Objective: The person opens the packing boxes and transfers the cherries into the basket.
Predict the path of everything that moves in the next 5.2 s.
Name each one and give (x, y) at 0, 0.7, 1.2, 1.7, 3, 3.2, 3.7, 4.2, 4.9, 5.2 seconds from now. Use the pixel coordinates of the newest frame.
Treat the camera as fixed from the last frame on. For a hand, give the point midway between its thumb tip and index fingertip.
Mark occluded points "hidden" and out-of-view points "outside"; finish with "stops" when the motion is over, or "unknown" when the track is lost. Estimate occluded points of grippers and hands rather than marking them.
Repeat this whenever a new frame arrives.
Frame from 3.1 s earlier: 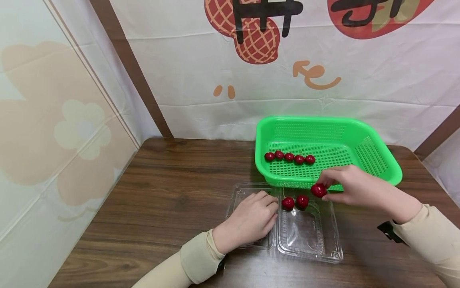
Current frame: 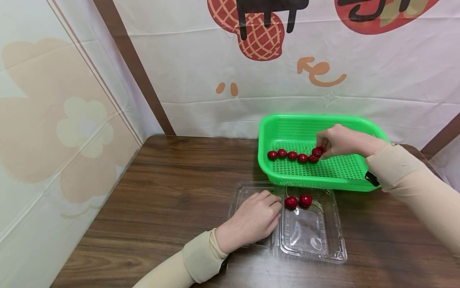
red cherry: (318, 152) (321, 150) (322, 151) (325, 153) (323, 157) stops
right hand: (311, 154) (314, 153) (316, 153) (317, 155) (316, 159) (316, 158) (316, 157) (314, 149) (319, 146) (319, 148)

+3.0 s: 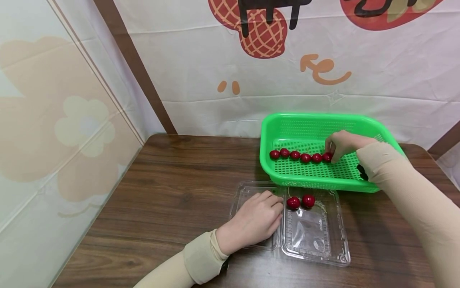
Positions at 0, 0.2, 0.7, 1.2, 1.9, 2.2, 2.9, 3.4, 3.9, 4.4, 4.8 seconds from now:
right hand: (319, 158) (319, 158) (320, 157) (318, 148) (322, 146) (322, 148) (317, 157) (309, 167) (305, 177) (301, 189) (297, 196)

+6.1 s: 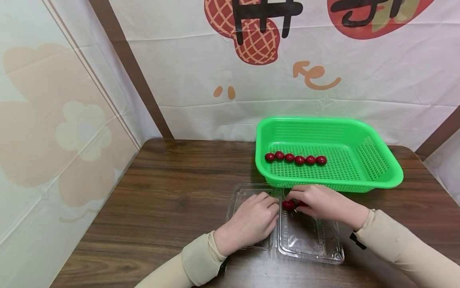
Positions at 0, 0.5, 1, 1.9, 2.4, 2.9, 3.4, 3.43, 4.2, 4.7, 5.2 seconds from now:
red cherry: (289, 206) (289, 207) (290, 208) (291, 207) (293, 208) (297, 208) (299, 208) (299, 208) (306, 195) (312, 186) (318, 178)
right hand: (282, 205) (280, 207) (279, 210) (281, 208) (283, 209) (287, 210) (289, 209) (290, 209) (296, 197) (302, 189) (308, 182)

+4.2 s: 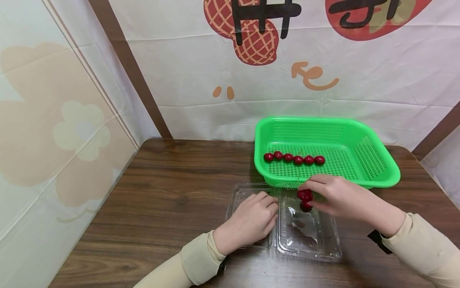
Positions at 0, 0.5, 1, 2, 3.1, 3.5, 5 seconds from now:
red cherry: (305, 194) (310, 185) (316, 178) (325, 161) (329, 152) stops
right hand: (295, 197) (300, 188) (306, 182) (316, 165) (320, 156) stops

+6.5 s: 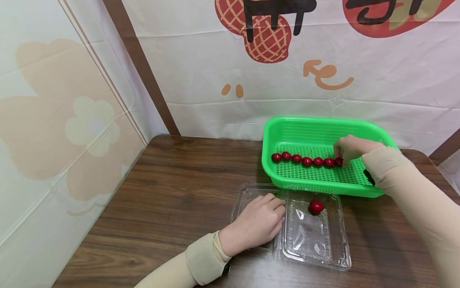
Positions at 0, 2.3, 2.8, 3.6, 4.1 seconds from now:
right hand: (329, 163) (323, 168) (320, 181) (311, 201) (311, 208)

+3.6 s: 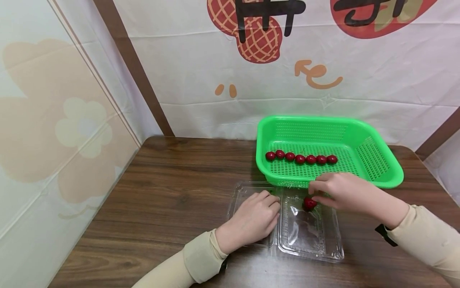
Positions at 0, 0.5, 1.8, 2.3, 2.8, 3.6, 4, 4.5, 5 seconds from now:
right hand: (304, 197) (303, 204) (293, 207) (290, 210) (292, 210) (293, 208) (294, 208) (295, 210) (299, 209)

